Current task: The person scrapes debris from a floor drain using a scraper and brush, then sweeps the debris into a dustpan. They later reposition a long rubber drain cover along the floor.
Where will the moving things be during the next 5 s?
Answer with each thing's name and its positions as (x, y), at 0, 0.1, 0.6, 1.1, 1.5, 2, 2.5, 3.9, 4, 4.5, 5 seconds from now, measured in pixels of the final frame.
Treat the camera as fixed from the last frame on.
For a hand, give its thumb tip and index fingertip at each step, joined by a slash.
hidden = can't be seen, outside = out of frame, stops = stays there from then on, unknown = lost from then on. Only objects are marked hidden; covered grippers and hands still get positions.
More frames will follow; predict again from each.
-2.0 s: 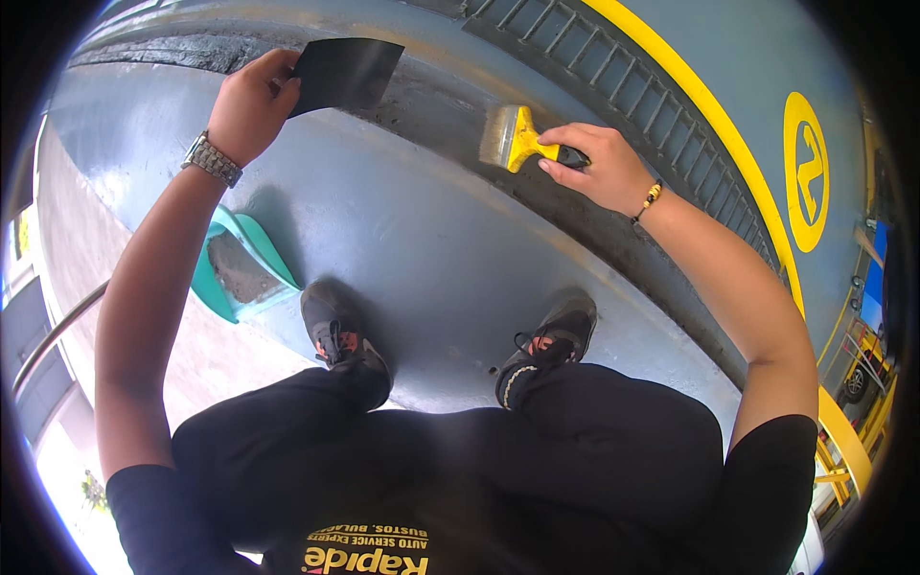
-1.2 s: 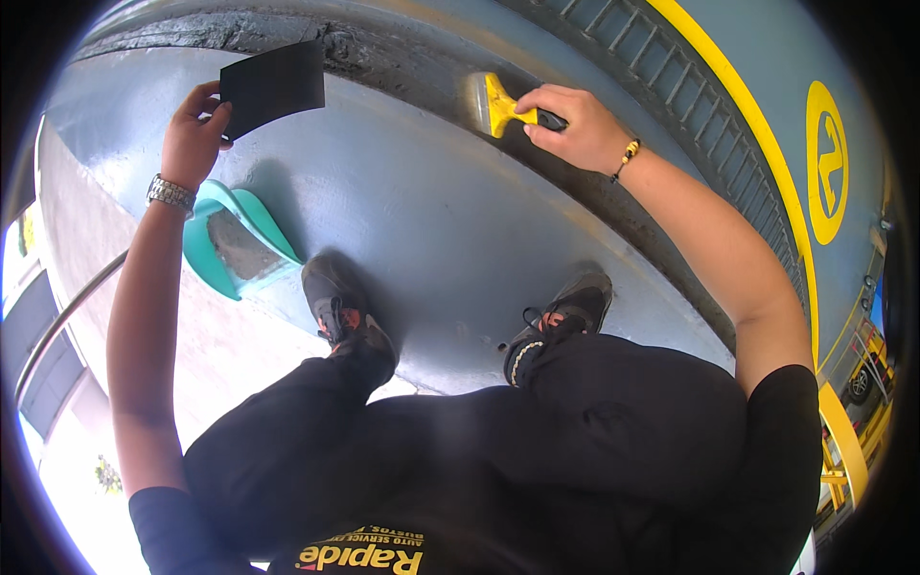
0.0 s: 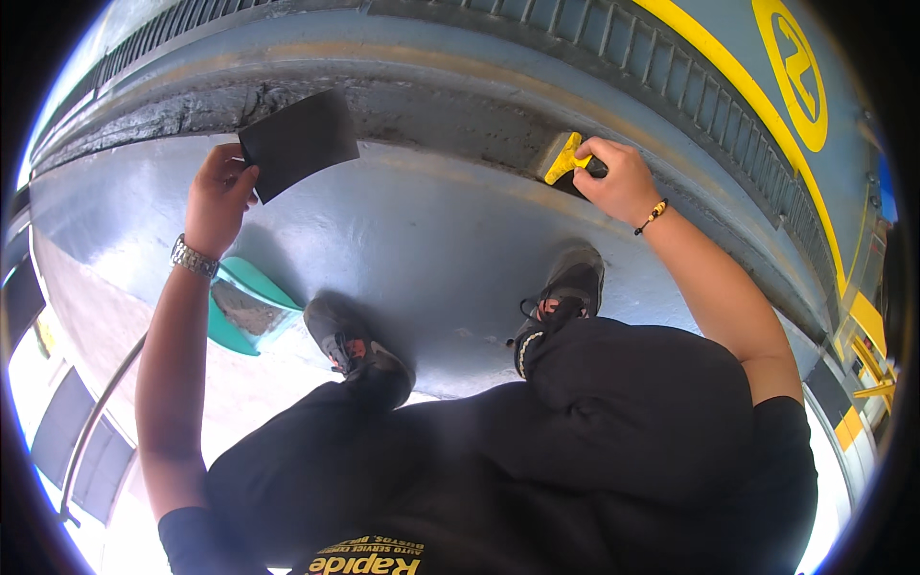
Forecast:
yellow paintbrush with black grip: (566, 158) (524, 129) (522, 125) (491, 110) (563, 149) (502, 125) (651, 181) (662, 191) (630, 173) (686, 207) (668, 204)
black flexible scraper sheet: (299, 142) (285, 141) (265, 145) (269, 112) (275, 129) (346, 106) (455, 124) (450, 111) (447, 112) (463, 120) (462, 117)
left hand: (253, 168)/(249, 151) (241, 167)/(236, 153) (223, 175)/(217, 162) (228, 145)/(223, 133) (226, 162)/(223, 148) (293, 119)/(288, 106) (419, 124)/(411, 112) (421, 113)/(417, 103) (424, 111)/(420, 101) (433, 112)/(431, 102) (435, 116)/(435, 97)
right hand: (575, 170)/(576, 153) (546, 152)/(544, 133) (535, 157)/(529, 140) (524, 139)/(516, 118) (581, 163)/(579, 151) (521, 150)/(525, 137) (683, 212)/(686, 205) (669, 200)/(672, 204) (642, 186)/(646, 190) (688, 221)/(692, 212) (669, 212)/(671, 208)

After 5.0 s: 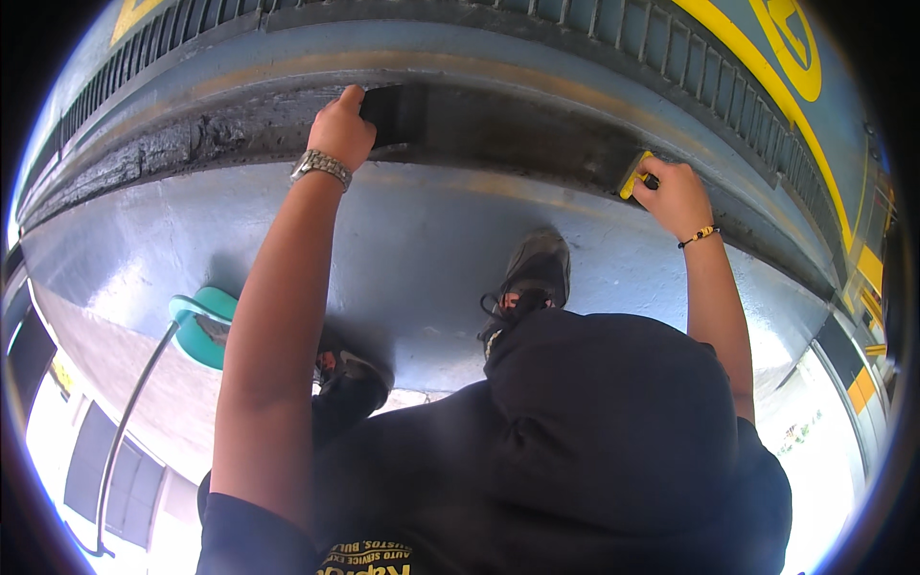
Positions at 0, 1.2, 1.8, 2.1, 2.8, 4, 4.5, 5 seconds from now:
yellow paintbrush with black grip: (635, 174) (530, 119) (581, 137) (475, 117) (511, 124) (422, 124) (382, 129) (401, 136)
black flexible scraper sheet: (391, 115) (424, 112) (425, 110) (419, 111) (422, 110) (397, 104) (358, 103) (332, 107)
left hand: (362, 121)/(359, 101) (390, 108)/(393, 86) (389, 107)/(391, 84) (387, 106)/(389, 85) (385, 109)/(387, 90) (362, 93)/(373, 77) (329, 99)/(341, 80) (294, 105)/(300, 92)
right hand: (636, 183)/(640, 177) (520, 144)/(532, 141) (570, 155)/(579, 152) (490, 125)/(499, 118) (520, 127)/(530, 123) (428, 107)/(439, 102) (374, 111)/(391, 103) (383, 121)/(400, 111)

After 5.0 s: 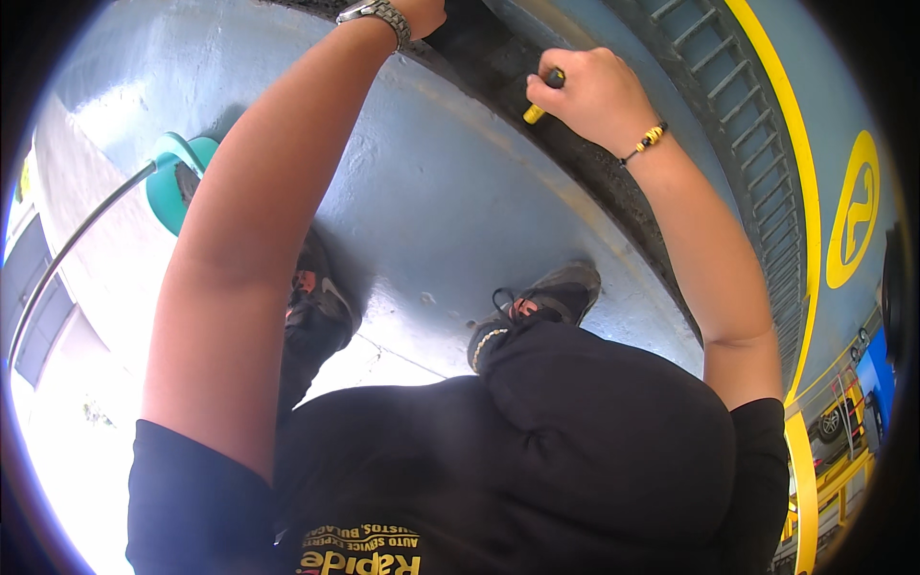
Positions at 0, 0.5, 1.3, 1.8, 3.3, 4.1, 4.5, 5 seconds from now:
yellow paintbrush with black grip: (539, 106) (511, 82) (640, 190) (639, 204) (553, 87) (613, 165) (670, 236) (599, 131)
black flexible scraper sheet: (466, 29) (457, 28) (391, 12) (165, 166) (130, 227) (253, 59) (492, 63) (501, 61)
left hand: (432, 2)/outside outside outside (145, 130)/(157, 122) (107, 264)/(109, 245) (183, 85)/(188, 65) (465, 46)/(467, 31) (478, 41)/(484, 26)
right hand: (536, 82)/(551, 84) (507, 45)/(531, 50) (686, 186)/(689, 187) (689, 201)/(689, 204) (578, 103)/(568, 83) (628, 198)/(632, 172) (662, 250)/(671, 239) (610, 153)/(617, 147)

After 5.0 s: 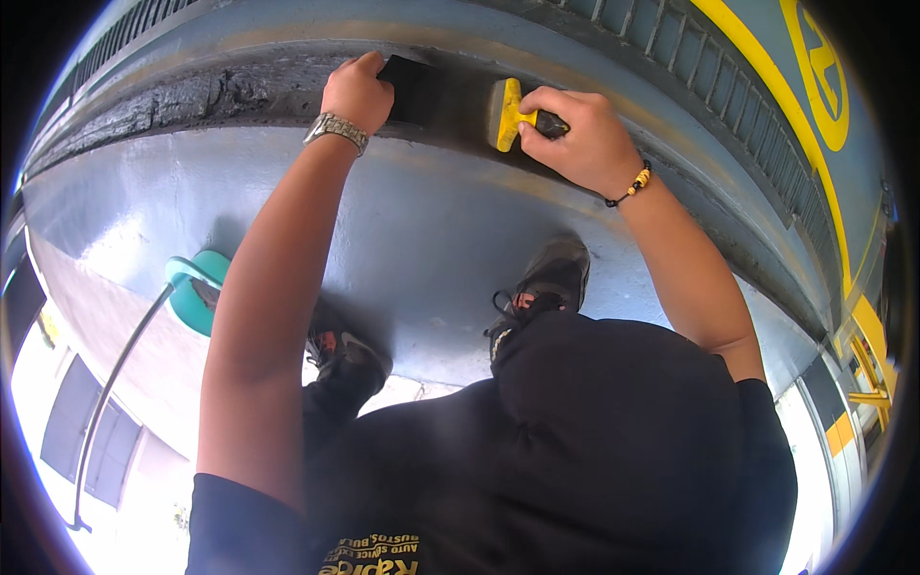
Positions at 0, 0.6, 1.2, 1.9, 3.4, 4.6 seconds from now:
yellow paintbrush with black grip: (510, 115) (534, 135) (483, 123) (705, 218) (346, 138) (408, 138)
black flexible scraper sheet: (411, 89) (417, 91) (416, 88) (317, 106) (215, 256) (355, 166)
left hand: (381, 83)/(381, 66) (382, 83)/(381, 69) (380, 83)/(378, 67) (267, 92)/(274, 77) (182, 277)/(185, 262) (107, 384)/(105, 427)
right hand: (528, 130)/(536, 120) (507, 110)/(524, 102) (463, 98)/(479, 89) (716, 228)/(726, 221) (332, 203)/(313, 155) (389, 156)/(405, 141)

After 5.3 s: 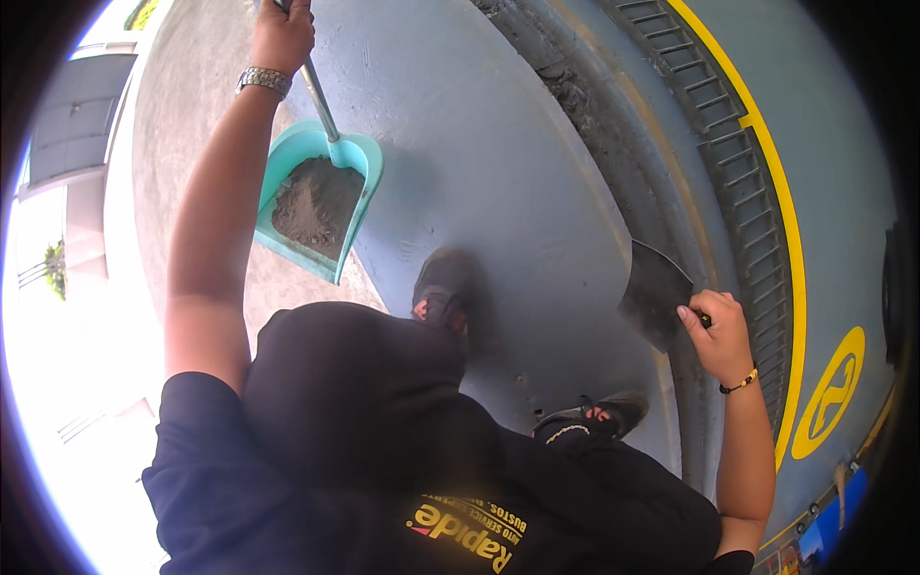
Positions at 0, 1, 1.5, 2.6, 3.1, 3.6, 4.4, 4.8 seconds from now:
yellow paintbrush with black grip: (700, 318) (697, 326) (704, 326) (707, 324) (681, 311) (691, 307) (649, 240) (592, 214)
black flexible scraper sheet: (655, 293) (649, 306) (653, 305) (652, 309) (606, 296) (608, 288) (532, 282) (527, 270)
teal long-handled dustpan: (316, 201) (283, 233) (286, 244) (298, 272) (280, 261) stops
left hand: outside/(303, 4) (332, 50)/(318, 65) (281, 118)/(277, 127) (156, 218)/(159, 221) (122, 336)/(131, 335) (132, 337)/(132, 351) (483, 264)/(458, 202) (484, 261)/(481, 248)
right hand: (684, 310)/(695, 313) (681, 318)/(693, 321) (685, 317)/(700, 322) (687, 321)/(700, 322) (653, 311)/(672, 310) (657, 304)/(676, 303) (577, 279)/(591, 277) (567, 232)/(552, 201)

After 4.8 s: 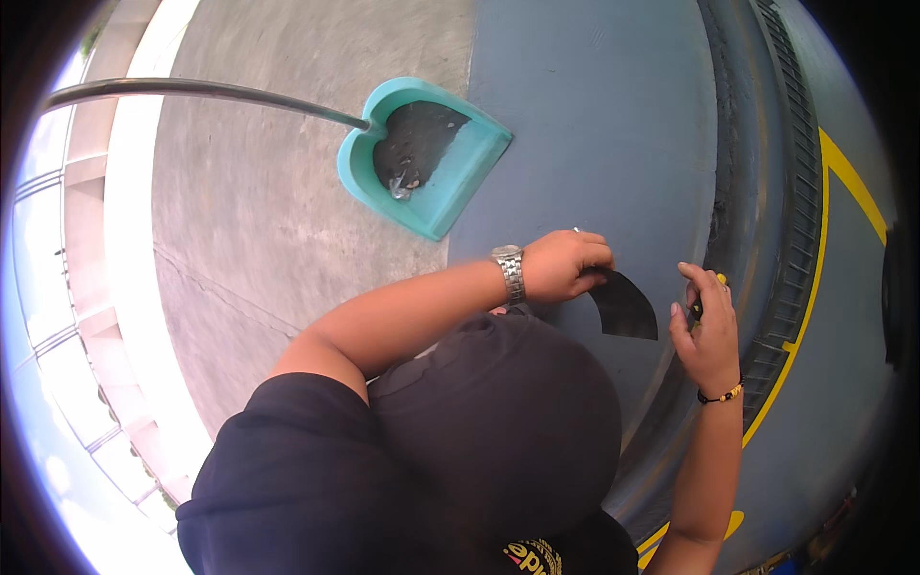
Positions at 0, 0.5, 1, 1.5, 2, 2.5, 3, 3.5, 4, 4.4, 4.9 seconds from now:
yellow paintbrush with black grip: (700, 299) (687, 117) (581, 119) (675, 189) (621, 216) (611, 233) (490, 176) (571, 213) (730, 206) (521, 163) (550, 222)
black flexible scraper sheet: (624, 306) (582, 329) (570, 336) (582, 328) (577, 332) (582, 330) (571, 329) (565, 341) (560, 353) hidden hidden
left hand: (600, 282)/(604, 272) (554, 317)/(547, 308) (552, 320)/(541, 309) (556, 317)/(549, 308) (554, 326)/(554, 314) (551, 327)/(553, 317) (556, 329)/(559, 320) (556, 334)/(563, 326) (540, 327)/(538, 321) (550, 321)/(558, 311) (542, 330)/(550, 324)
right hand: (679, 300)/(685, 277) (692, 136)/(703, 121) (584, 159)/(597, 146) (706, 237)/(709, 222) (595, 249)/(605, 246) (611, 249)/(619, 242) (508, 197)/(515, 194) (537, 250)/(551, 246) (703, 237)/(711, 232) (514, 208)/(525, 200) (502, 252)/(517, 247)

